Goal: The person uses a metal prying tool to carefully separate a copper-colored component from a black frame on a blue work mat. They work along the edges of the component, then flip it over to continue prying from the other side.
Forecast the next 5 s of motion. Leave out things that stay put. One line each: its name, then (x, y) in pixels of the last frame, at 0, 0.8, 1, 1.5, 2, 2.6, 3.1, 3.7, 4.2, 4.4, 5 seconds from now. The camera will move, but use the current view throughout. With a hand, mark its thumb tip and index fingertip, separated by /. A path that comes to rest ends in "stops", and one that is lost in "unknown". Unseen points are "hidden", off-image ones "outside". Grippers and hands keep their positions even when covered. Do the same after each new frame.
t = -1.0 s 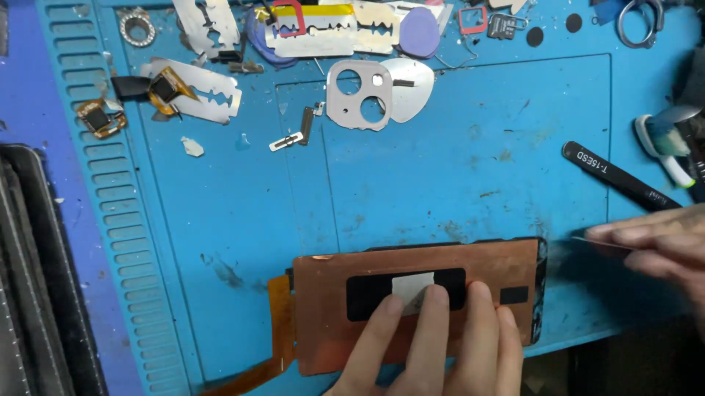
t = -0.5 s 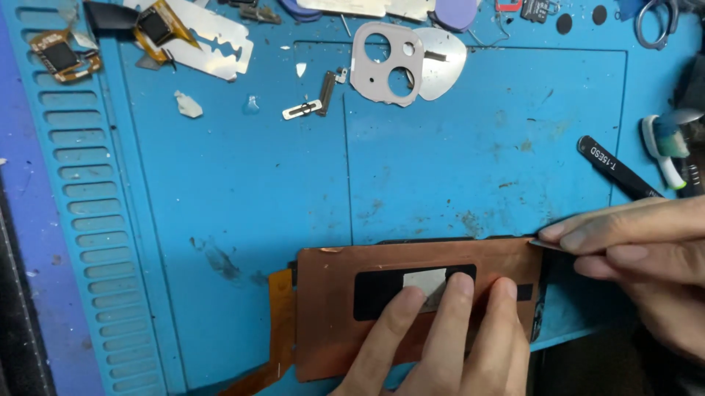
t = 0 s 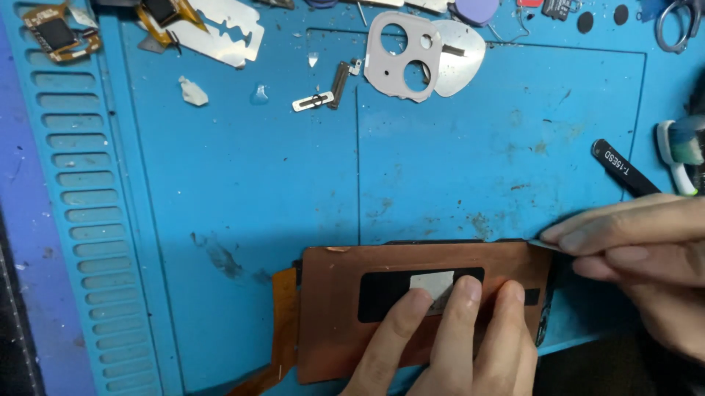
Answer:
thin metal prying tool: (546, 245) (548, 248) (543, 246) (534, 242) (514, 243) (528, 249) (524, 247) (528, 244) (539, 245) (526, 241) (568, 228)
left hand: (527, 348)/(525, 326) (535, 360)/(528, 332) (536, 360)/(527, 331) (528, 363)/(516, 333) (525, 364)/(513, 328) (526, 365)/(513, 335) (532, 369)/(511, 338) (529, 365)/(507, 338) (533, 365)/(508, 339) (536, 368)/(511, 343) (533, 363)/(502, 345)
right hand: (603, 260)/(618, 251) (587, 258)/(587, 250) (579, 253)/(559, 244) (587, 258)/(569, 240) (574, 272)/(562, 253) (583, 267)/(591, 254) (580, 269)/(583, 251) (579, 267)/(571, 249) (570, 256)/(580, 251) (555, 246)/(553, 246) (606, 244)/(618, 240)

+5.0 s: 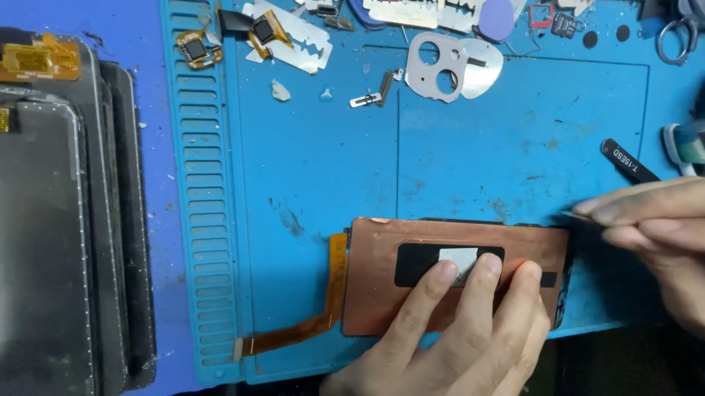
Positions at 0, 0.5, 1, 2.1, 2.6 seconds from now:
thin metal prying tool: (580, 217) (539, 227) (534, 227) (538, 226) (522, 226)
left hand: (544, 330)/(516, 315) (547, 327)/(520, 319) (553, 327)/(520, 318) (552, 331)/(520, 318) (551, 328)/(528, 297)
right hand: (616, 232)/(627, 226) (576, 235)/(575, 236) (584, 244)/(583, 237) (570, 236)/(562, 231) (573, 251)/(552, 231)

